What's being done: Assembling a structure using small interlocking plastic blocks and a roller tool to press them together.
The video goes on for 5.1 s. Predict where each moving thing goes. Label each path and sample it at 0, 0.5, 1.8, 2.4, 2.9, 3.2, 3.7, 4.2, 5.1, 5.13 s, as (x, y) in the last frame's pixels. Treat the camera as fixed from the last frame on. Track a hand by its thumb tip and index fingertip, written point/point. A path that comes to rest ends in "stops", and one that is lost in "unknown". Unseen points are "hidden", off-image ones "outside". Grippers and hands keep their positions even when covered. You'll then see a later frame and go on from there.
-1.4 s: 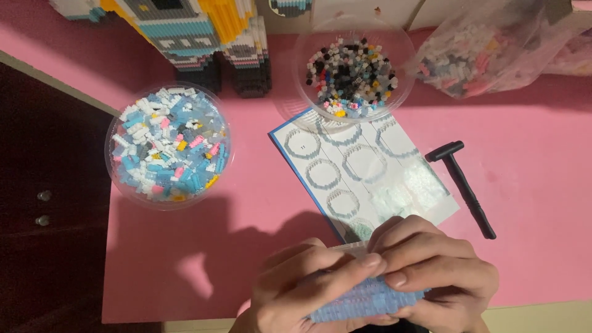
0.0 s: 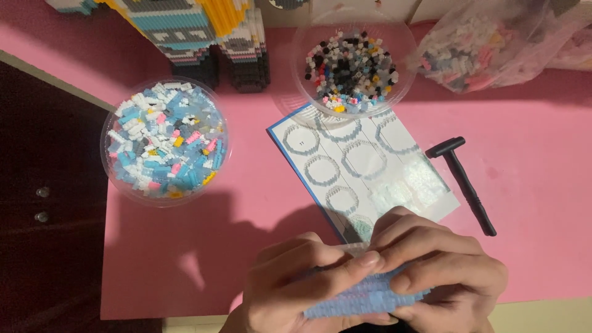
blue and white block ring: (365, 289) (365, 281) (355, 287) (357, 288) (354, 291) (351, 295) (354, 285) (364, 287) stops
left hand: (392, 310)/(375, 257) (359, 286)/(366, 244) (395, 316)/(386, 281) (377, 330)/(368, 278) (362, 332)/(358, 286) (359, 319)/(369, 306) (371, 299)/(362, 257) (351, 257)/(363, 246) (356, 254)/(358, 237) (356, 254)/(358, 237)
right hand: (399, 312)/(395, 287) (402, 299)/(391, 259) (397, 312)/(394, 293) (376, 319)/(387, 284) (394, 321)/(395, 293) (419, 325)/(402, 317) (396, 297)/(397, 275) (402, 266)/(402, 248) (398, 253)/(394, 244) (397, 253)/(394, 243)

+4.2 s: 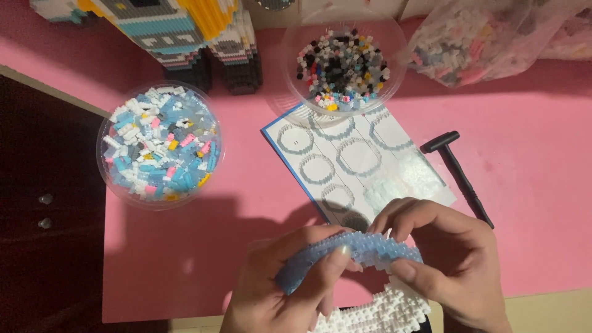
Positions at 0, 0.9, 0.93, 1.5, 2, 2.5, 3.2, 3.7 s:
blue and white block ring: (356, 282) (354, 280) (354, 280) (362, 268) (359, 266) (357, 259) (356, 243) (368, 266)
left hand: (342, 252)/(356, 242) (347, 250)/(351, 233) (347, 249)/(350, 233) (319, 220)/(353, 203) (312, 220)/(348, 207) (317, 216)/(355, 216) (344, 234)/(347, 210) (376, 301)/(370, 246)
right hand: (394, 261)/(394, 243) (390, 248)/(388, 239) (390, 248)/(387, 238) (408, 231)/(400, 226) (413, 241)/(405, 226) (390, 221)/(391, 213) (397, 212)/(399, 207) (379, 316)/(385, 276)

